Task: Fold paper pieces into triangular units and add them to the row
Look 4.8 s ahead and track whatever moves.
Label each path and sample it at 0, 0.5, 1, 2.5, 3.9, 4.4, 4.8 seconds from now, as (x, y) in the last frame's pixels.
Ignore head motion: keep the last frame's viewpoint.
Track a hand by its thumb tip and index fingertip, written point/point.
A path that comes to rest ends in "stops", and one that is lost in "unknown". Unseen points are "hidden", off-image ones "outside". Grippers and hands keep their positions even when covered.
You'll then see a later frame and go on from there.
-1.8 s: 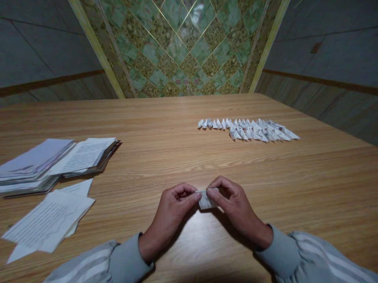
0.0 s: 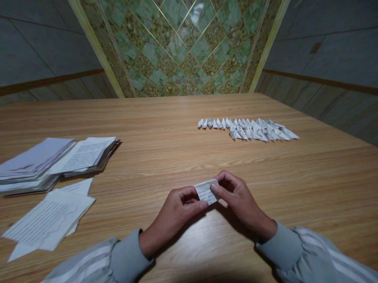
left hand: (209, 201)/(207, 200) (197, 193)/(202, 191) (202, 206)/(201, 202) (198, 193)/(194, 196) (205, 208)/(210, 200) (204, 208)/(210, 200) (199, 209)/(207, 200)
right hand: (210, 186)/(214, 190) (210, 191)/(213, 194) (209, 200)/(210, 204) (213, 194)/(217, 197) (218, 206)/(212, 203) (219, 205)/(218, 206) (221, 202)/(219, 206)

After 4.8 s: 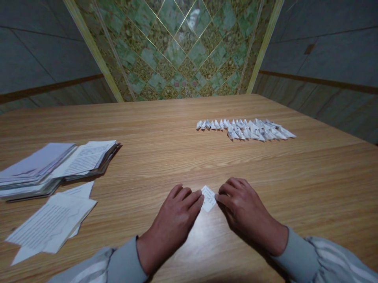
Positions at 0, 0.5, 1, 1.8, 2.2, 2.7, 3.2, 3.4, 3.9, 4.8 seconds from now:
small folded printed paper piece: (208, 198) (207, 197) (198, 201) (196, 205) (199, 192) stops
left hand: (199, 209)/(207, 200) (199, 209)/(207, 201) (197, 200)/(197, 187) (196, 196)/(195, 203) (195, 192)/(192, 196) (195, 199)/(196, 197) (196, 201)/(194, 203) (195, 199)/(193, 203) (194, 196)/(191, 199) (200, 202)/(200, 197)
right hand: (220, 200)/(219, 205) (209, 195)/(210, 190) (201, 197)/(202, 195) (199, 195)/(204, 202) (198, 198)/(200, 195) (202, 193)/(206, 198) (204, 198)/(208, 201) (204, 198)/(210, 201) (207, 195)/(212, 196) (203, 195)/(203, 196)

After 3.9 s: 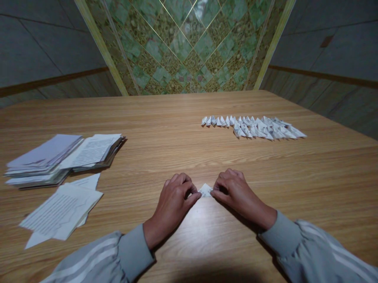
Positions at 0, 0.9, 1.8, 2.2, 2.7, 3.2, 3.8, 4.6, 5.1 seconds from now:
small folded printed paper piece: (206, 191) (205, 190) (205, 194) (205, 198) (205, 195) (203, 179) (206, 189) (206, 187) (202, 190)
left hand: (199, 193)/(196, 196) (204, 199)/(205, 194) (204, 195)/(202, 199) (203, 194)/(203, 200) (196, 188)/(196, 194) (198, 183)/(196, 185) (208, 193)/(202, 187) (207, 195)/(205, 185) (199, 190)/(199, 187)
right hand: (211, 192)/(216, 194) (207, 193)/(207, 193) (204, 194)/(209, 198) (205, 195)/(208, 198) (210, 190)/(210, 197) (215, 181)/(214, 189) (209, 190)/(206, 185) (209, 192)/(204, 184) (210, 192)/(200, 186)

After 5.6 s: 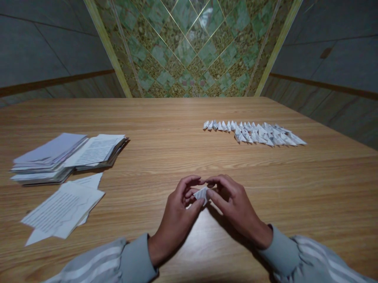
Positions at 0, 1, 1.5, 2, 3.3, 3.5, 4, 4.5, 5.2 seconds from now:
small folded printed paper piece: (202, 195) (206, 203) (205, 203) (205, 202) (206, 205) (206, 198) (204, 202) (206, 205) (206, 201)
left hand: (205, 197)/(199, 181) (210, 199)/(208, 205) (207, 197)/(205, 204) (209, 198)/(206, 205) (207, 199)/(206, 206) (206, 196)/(204, 199) (206, 199)/(205, 206) (205, 197)/(203, 207) (206, 197)/(207, 205)
right hand: (208, 191)/(204, 186) (208, 193)/(211, 200) (206, 196)/(210, 204) (207, 195)/(209, 200) (207, 196)/(209, 203) (210, 191)/(211, 198) (205, 198)/(209, 203) (208, 195)/(208, 199) (206, 195)/(207, 203)

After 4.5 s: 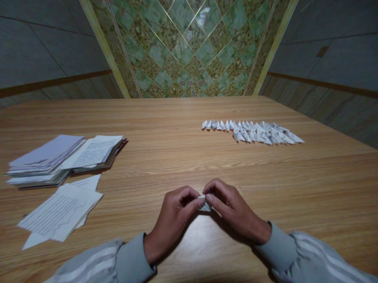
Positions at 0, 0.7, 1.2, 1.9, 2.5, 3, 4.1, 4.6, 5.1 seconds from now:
small folded printed paper piece: (204, 204) (205, 200) (202, 184) (201, 190) (203, 191) (205, 188) (202, 181) (231, 136) (230, 133)
left hand: (204, 197)/(202, 207) (204, 196)/(205, 205) (190, 181)/(187, 183) (191, 185)/(190, 188) (203, 193)/(194, 192) (203, 195)/(194, 188) (192, 183)/(190, 183) (187, 178)/(186, 173) (188, 180)/(189, 174)
right hand: (206, 195)/(206, 199) (204, 195)/(206, 202) (219, 177)/(219, 182) (208, 194)/(212, 198) (206, 193)/(211, 194) (205, 197)/(207, 192) (210, 187)/(212, 194) (233, 144)/(232, 143) (232, 139)/(233, 139)

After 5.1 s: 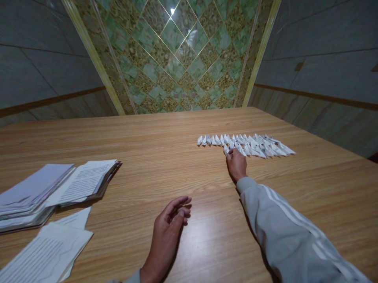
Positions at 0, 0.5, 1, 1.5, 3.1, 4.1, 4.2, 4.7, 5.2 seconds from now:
white printed paper sheet: (81, 182) (81, 182) (81, 182) (81, 182) (85, 181) (198, 225) (204, 221) (208, 222) (209, 216)
left hand: (188, 207)/(188, 199) (188, 207)/(188, 200) (188, 208)/(188, 201) (188, 209)/(188, 201) (84, 188)/(82, 193) (215, 266)/(207, 249) (216, 274)/(212, 237) (198, 240)/(201, 232) (201, 231)/(206, 222)
right hand: (229, 154)/(229, 153) (229, 153)/(230, 151) (228, 154)/(231, 150) (228, 153)/(232, 151) (211, 214)/(209, 217) (210, 233)/(207, 236) (213, 231)/(211, 235) (219, 223)/(224, 233) (217, 211)/(224, 215)

